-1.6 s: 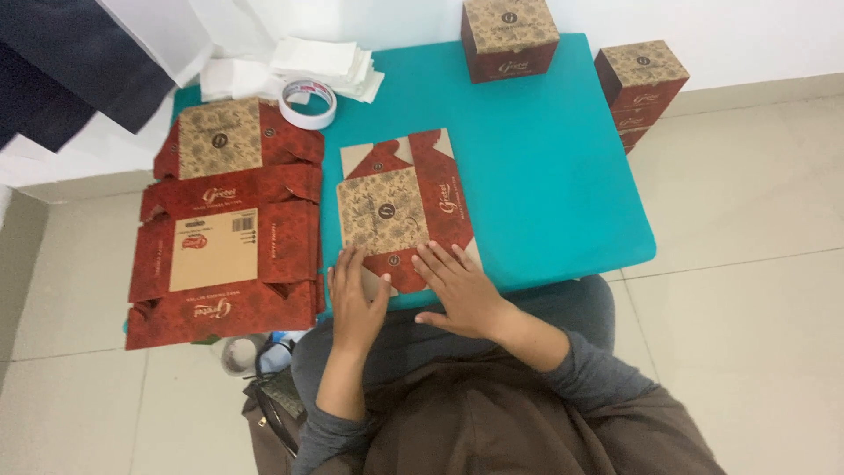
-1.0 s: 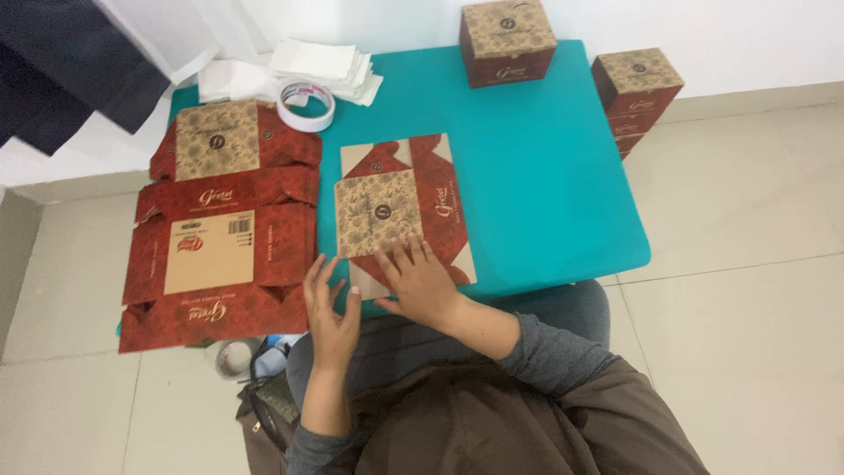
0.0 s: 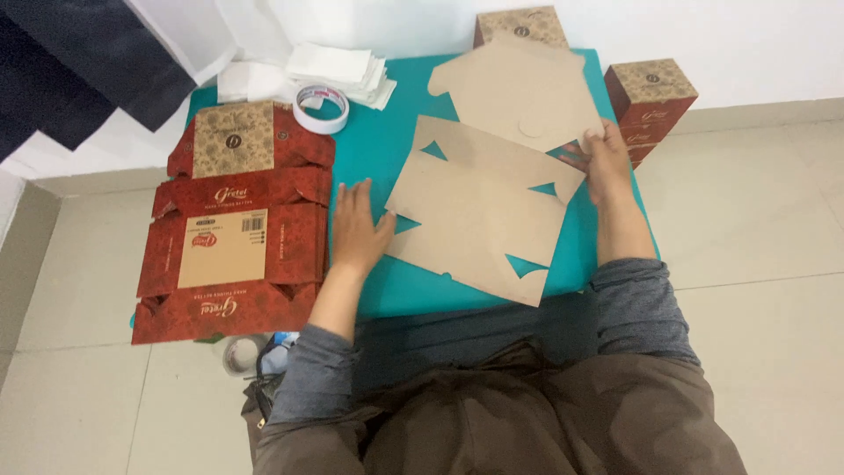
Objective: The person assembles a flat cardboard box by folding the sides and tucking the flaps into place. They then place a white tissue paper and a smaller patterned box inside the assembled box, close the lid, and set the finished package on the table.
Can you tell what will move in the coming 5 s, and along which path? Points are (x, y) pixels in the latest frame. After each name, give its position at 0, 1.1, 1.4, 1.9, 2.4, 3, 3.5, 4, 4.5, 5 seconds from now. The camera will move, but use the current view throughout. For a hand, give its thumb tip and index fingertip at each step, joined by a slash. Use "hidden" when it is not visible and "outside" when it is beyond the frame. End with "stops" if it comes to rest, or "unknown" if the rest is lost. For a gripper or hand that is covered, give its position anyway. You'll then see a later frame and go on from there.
red patterned folding cardboard box: (494, 178) (460, 218) (450, 207) (449, 212) (451, 216) (450, 193) (447, 183) (440, 185) stops
left hand: (392, 215)/(370, 180) (436, 272)/(412, 224) (441, 275)/(433, 231) (423, 280)/(397, 227) (414, 326)/(400, 274) (405, 260)/(395, 220) (434, 238)/(432, 205) (480, 217)/(469, 174) (484, 217)/(479, 191) (481, 222)/(481, 206)
right hand: (590, 133)/(586, 119) (522, 243)/(549, 195) (470, 271)/(469, 231) (499, 258)/(510, 212) (539, 311)/(539, 268) (515, 250)/(515, 224) (498, 244)/(496, 217) (491, 258)/(497, 230) (482, 262)/(484, 232) (494, 249)/(488, 221)

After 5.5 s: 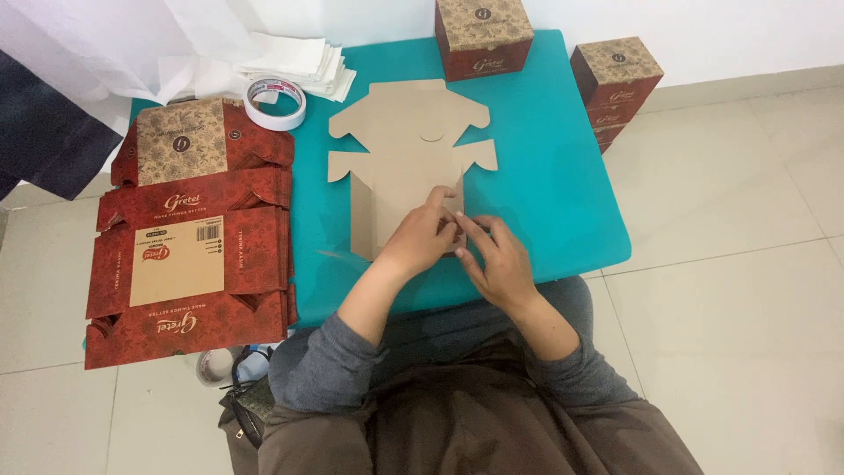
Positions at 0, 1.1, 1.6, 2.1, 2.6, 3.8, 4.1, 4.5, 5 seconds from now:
red patterned folding cardboard box: (409, 172) (439, 188) (434, 190) (431, 187) (438, 187) (413, 205) (411, 192) stops
left hand: (453, 226)/(457, 197) (445, 234)/(441, 211) (445, 235)/(445, 222) (441, 235)/(445, 218) (396, 266)/(403, 242) (344, 277)/(333, 229) (325, 242)/(325, 193) (418, 258)/(423, 223) (437, 262)/(443, 234)
right hand: (459, 248)/(457, 217) (465, 284)/(468, 274) (480, 254)/(483, 240) (475, 251)/(466, 234) (527, 190)/(514, 191) (501, 244)/(494, 220) (481, 235)/(472, 231) (438, 245)/(439, 244) (505, 167)/(500, 168)

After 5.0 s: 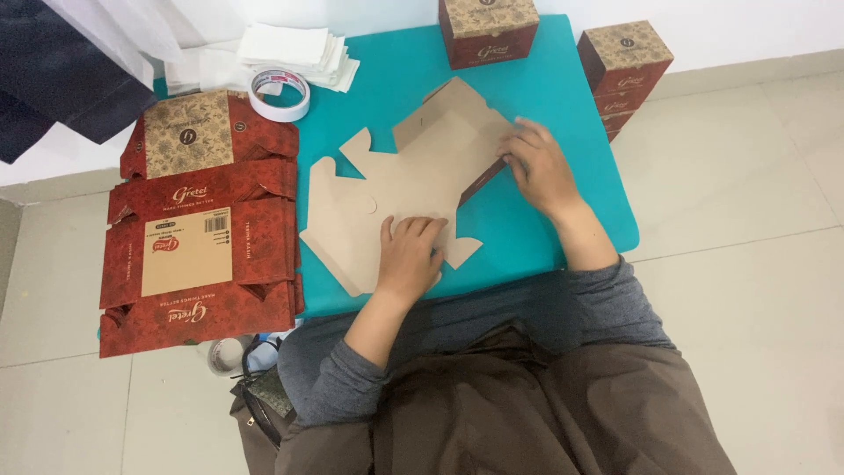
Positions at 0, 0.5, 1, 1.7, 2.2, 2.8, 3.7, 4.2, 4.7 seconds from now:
red patterned folding cardboard box: (415, 182) (421, 188) (410, 189) (407, 181) (414, 181) (417, 179) (432, 170) (420, 171) (402, 179)
left hand: (437, 252)/(443, 223) (428, 290)/(431, 249) (407, 229)/(413, 225) (408, 226)/(412, 225) (416, 232)/(416, 230) (438, 233)/(448, 225) (407, 236)/(430, 217) (402, 279)/(387, 238) (388, 259)/(389, 235)
right hand: (506, 155)/(500, 156) (512, 189)/(510, 188) (485, 222)/(481, 219) (470, 233)/(464, 231) (460, 230)/(462, 224) (458, 229)/(457, 228) (463, 268)/(440, 249) (478, 261)/(466, 246) (466, 247)/(443, 249)

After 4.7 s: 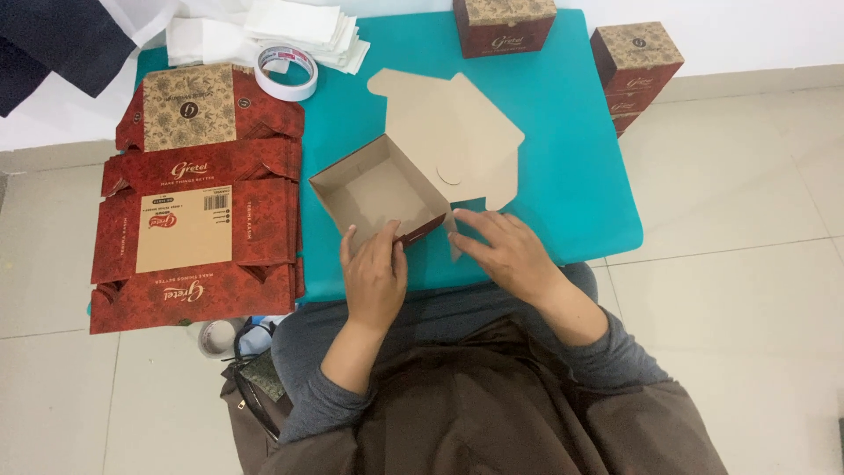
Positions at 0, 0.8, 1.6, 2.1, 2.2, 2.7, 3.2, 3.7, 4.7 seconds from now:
left hand: (396, 246)/(399, 222) (396, 249)/(408, 236) (387, 246)/(389, 243) (387, 245)/(391, 241) (386, 244)/(392, 239) (384, 243)/(393, 235) (388, 240)/(387, 240) (388, 240)/(384, 245) (399, 240)/(396, 245)
right hand: (476, 238)/(453, 239) (414, 227)/(412, 226) (410, 233)/(405, 230) (410, 228)/(407, 225) (409, 228)/(407, 225) (438, 231)/(424, 222) (405, 214)/(407, 218) (410, 222)/(408, 219) (420, 215)/(424, 220)

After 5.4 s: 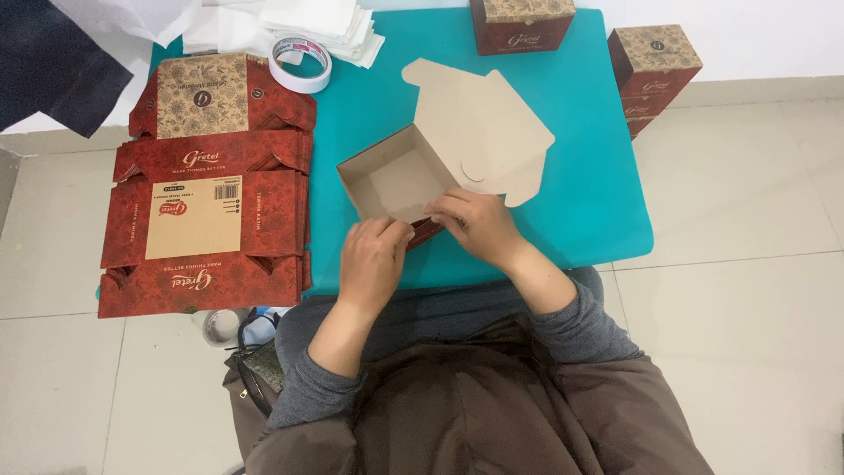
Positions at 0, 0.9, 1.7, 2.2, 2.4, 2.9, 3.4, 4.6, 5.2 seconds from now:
left hand: (410, 233)/(411, 234) (406, 239)/(412, 234) (404, 232)/(404, 231) (399, 221)/(401, 218) (401, 223)/(403, 214) (419, 224)/(420, 218) (413, 235)/(411, 237) (414, 228)/(416, 220) (410, 231)/(422, 220)
right hand: (432, 213)/(433, 214) (437, 223)/(440, 221) (454, 218)/(462, 219) (460, 209)/(467, 212) (471, 204)/(470, 203) (446, 206)/(448, 205) (437, 201)/(436, 202) (467, 225)/(460, 215) (452, 201)/(454, 199)

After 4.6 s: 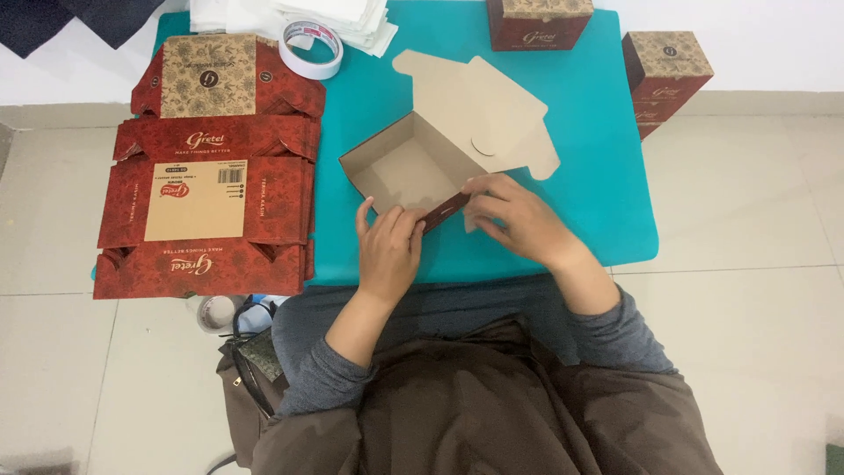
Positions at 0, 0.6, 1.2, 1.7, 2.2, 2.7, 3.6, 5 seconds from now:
red patterned folding cardboard box: (442, 145) (440, 145) (443, 143) (442, 145) (443, 149) (458, 155) (489, 159) (453, 164)
white tissue paper: hidden hidden hidden hidden hidden hidden outside (457, 193)
left hand: (421, 223)/(424, 215) (417, 226)/(430, 215) (410, 228)/(430, 212) (417, 224)/(431, 206) (398, 202)/(387, 177) (420, 220)/(385, 187) (361, 7)/(351, 1) (403, 213)/(424, 198)
right hand: (476, 222)/(469, 212) (461, 197)/(463, 195) (474, 181)/(469, 185) (443, 209)/(433, 205) (519, 223)/(511, 218) (544, 129)/(559, 85) (571, 130)/(589, 97) (487, 190)/(485, 146)

